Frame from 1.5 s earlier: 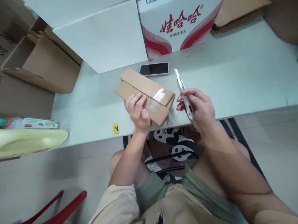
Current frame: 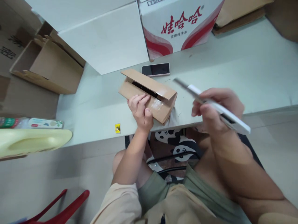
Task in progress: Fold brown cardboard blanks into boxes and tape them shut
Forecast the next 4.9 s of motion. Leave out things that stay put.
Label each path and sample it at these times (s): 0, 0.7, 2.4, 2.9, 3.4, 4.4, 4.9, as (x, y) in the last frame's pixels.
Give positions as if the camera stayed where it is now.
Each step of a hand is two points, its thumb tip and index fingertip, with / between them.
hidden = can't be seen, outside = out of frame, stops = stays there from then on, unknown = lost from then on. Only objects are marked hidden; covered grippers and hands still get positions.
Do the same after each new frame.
small brown cardboard box: (149, 95) (141, 96) (154, 109) (154, 100) hidden hidden hidden
small brown cardboard box: (49, 67) (49, 67) (49, 67) (49, 67) (49, 67) (49, 67) (57, 74)
white utility knife: (214, 107) (188, 86) (188, 86) (188, 86) (188, 86) (162, 81) (58, 81)
left hand: (147, 108)/(151, 97) (107, 108)/(123, 107) unknown
right hand: (196, 103)/(194, 97) (176, 111)/(173, 102) (194, 94)/(190, 91) (187, 96)/(187, 100) unknown

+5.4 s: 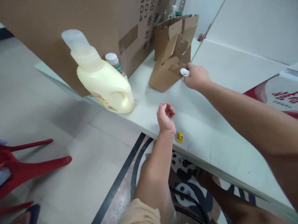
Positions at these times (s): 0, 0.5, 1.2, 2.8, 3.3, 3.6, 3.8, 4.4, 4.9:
small brown cardboard box: (170, 62) (257, 149) (232, 146) (247, 138) (227, 143) (236, 145) (235, 146) (229, 142) (213, 137)
white utility knife: (185, 72) outside outside outside outside outside outside outside (283, 163)
left hand: (164, 104)/(167, 106) (240, 119)/(241, 111) (260, 136)/(258, 119) (238, 155)/(228, 147) (271, 149)/(261, 137) (277, 154)/(265, 140) (272, 153)/(266, 140) (276, 155)/(263, 140) (252, 144)/(247, 132)
right hand: (188, 79)/(184, 73) outside outside outside unknown

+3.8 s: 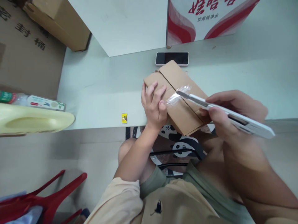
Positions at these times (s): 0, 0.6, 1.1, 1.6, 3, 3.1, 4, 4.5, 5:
small brown cardboard box: (179, 98) (174, 98) (165, 100) (171, 95) (169, 98) (169, 98) (158, 84) (185, 93) (274, 74)
white utility knife: (228, 116) (218, 124) (216, 91) (214, 85) (227, 78) stops
left hand: (162, 102)/(167, 88) (163, 101)/(167, 88) (147, 102)/(153, 88) (143, 97)/(147, 89) unknown
right hand: (203, 109)/(202, 103) (203, 116)/(203, 120) (212, 94)/(215, 84) (202, 101)/(198, 92) (234, 94)/(217, 95) (236, 94)/(217, 94) (232, 80)/(210, 79) (241, 80)/(212, 79) outside

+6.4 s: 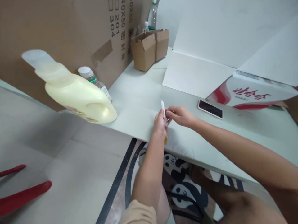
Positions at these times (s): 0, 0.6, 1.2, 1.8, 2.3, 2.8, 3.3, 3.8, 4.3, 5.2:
small brown cardboard box: (143, 52) (146, 55) (151, 73) (218, 132) (221, 132) (229, 131) (229, 132) (229, 134) (244, 138) (219, 126)
white utility knife: (164, 114) (136, 98) (138, 103) (222, 103) (245, 122) (250, 131) (257, 141) (293, 154) outside outside
left hand: (162, 109)/(167, 110) (142, 105)/(141, 100) (143, 106)/(142, 105) (204, 107)/(200, 112) (224, 121)/(216, 123) unknown
right hand: (166, 112)/(168, 116) (140, 57)/(139, 52) (166, 78)/(163, 78) (272, 151)/(260, 132) (294, 156)/(279, 136) (293, 159)/(286, 146) (289, 156)/(293, 145) (281, 152)/(283, 144) (291, 162)/(282, 153) (271, 162)/(272, 151)

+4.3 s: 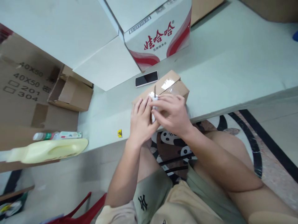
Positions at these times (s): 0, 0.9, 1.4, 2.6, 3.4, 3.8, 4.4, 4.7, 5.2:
small brown cardboard box: (165, 93) (150, 96) (154, 101) (159, 105) (161, 104) (162, 104) (159, 103) (157, 103) (159, 105)
white utility knife: (154, 106) (180, 108) (186, 112) (192, 124) (182, 127) (176, 136) (177, 131) (176, 136) (182, 135)
left hand: (161, 114)/(154, 98) (135, 116)/(138, 112) (155, 121)/(156, 118) (149, 83)/(149, 85) (147, 83)/(149, 84) (149, 83)/(148, 86) (151, 84)/(151, 84) (149, 83)/(149, 85) (150, 85)/(150, 85)
right hand: (157, 107)/(149, 105) (162, 110)/(165, 98) (167, 108)/(166, 100) (169, 111)/(166, 115) (166, 114)/(163, 115) (165, 121)/(162, 121) (167, 119)/(164, 116) (163, 117)/(159, 123) (167, 117)/(163, 122)

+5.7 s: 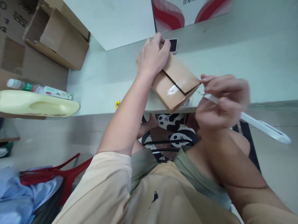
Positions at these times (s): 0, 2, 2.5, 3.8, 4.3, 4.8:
small brown cardboard box: (175, 81) (155, 84) (155, 82) (146, 103) (166, 136) (154, 106)
white utility knife: (247, 118) (205, 75) stops
left hand: (171, 44)/(170, 45) (113, 84)/(129, 88) (134, 104)/(128, 95) unknown
right hand: (220, 101)/(210, 96) (167, 109)/(172, 84) (170, 106)/(171, 88) (186, 92)/(183, 84) (177, 111)/(169, 94) (198, 74)/(189, 80)

